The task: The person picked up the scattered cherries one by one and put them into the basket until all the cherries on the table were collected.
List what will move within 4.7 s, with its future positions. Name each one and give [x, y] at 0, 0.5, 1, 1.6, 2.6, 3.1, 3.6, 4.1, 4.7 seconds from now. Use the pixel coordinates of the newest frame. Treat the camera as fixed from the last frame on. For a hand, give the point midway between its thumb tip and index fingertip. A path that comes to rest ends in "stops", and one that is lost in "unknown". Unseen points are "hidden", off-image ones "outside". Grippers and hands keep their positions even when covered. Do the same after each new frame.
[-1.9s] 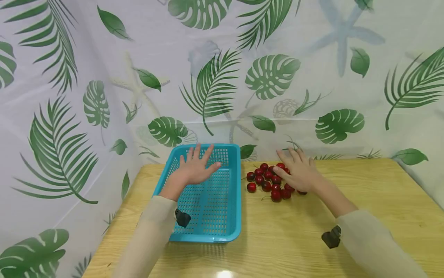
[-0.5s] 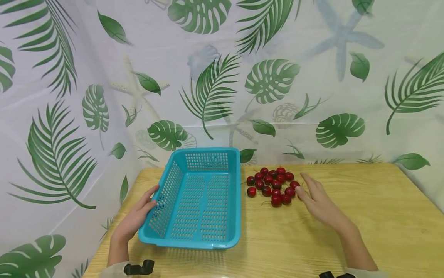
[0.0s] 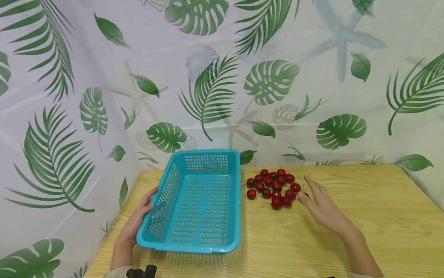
right hand: [302, 180] [300, 183] [300, 187] [298, 190] [279, 195] [296, 190] [297, 191] [264, 203] [268, 206]

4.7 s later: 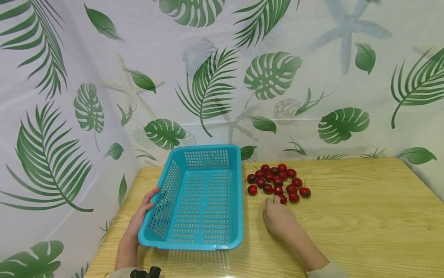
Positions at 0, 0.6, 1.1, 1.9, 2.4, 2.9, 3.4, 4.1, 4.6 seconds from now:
red cherry: [282, 199] [274, 194] [266, 189] [222, 219] [216, 224] [205, 238] [212, 239] [215, 236] [215, 238]
right hand: [270, 203] [277, 202] [269, 194] [237, 215] [230, 219] [221, 226] [231, 226] [229, 221] [229, 222]

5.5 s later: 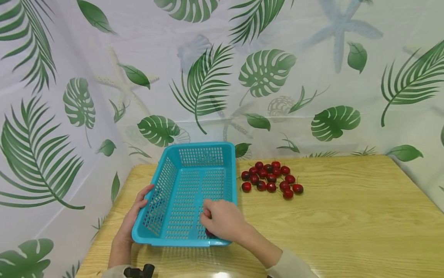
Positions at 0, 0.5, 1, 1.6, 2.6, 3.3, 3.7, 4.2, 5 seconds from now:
red cherry with dark patch: [298, 188] [298, 188] [298, 188] [298, 188] [298, 188] [297, 193] [293, 193] [258, 198] hidden
right hand: [214, 211] [220, 200] [251, 182] [302, 175] [296, 173] [297, 178] [292, 179] [258, 183] [212, 215]

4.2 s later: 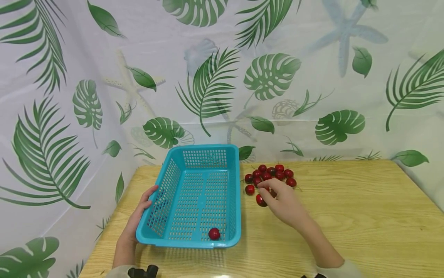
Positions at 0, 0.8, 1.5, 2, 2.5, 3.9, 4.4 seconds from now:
red cherry with dark patch: [262, 200] hidden hidden hidden hidden [224, 232] [224, 232]
right hand: [262, 185] [216, 217] [223, 225] [220, 224] [215, 217] [299, 177] [291, 187]

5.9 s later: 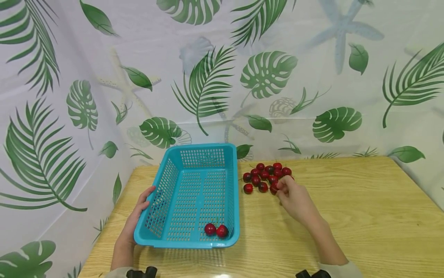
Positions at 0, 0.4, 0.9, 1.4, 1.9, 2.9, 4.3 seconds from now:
red cherry: hidden hidden [233, 201] [202, 217] [195, 226] [201, 225] [190, 224]
right hand: [280, 187] [270, 190] [243, 206] [217, 215] [208, 220] [216, 220] [218, 195]

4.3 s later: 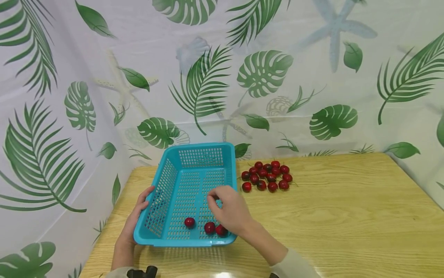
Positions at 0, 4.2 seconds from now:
right hand: [217, 194] [271, 191]

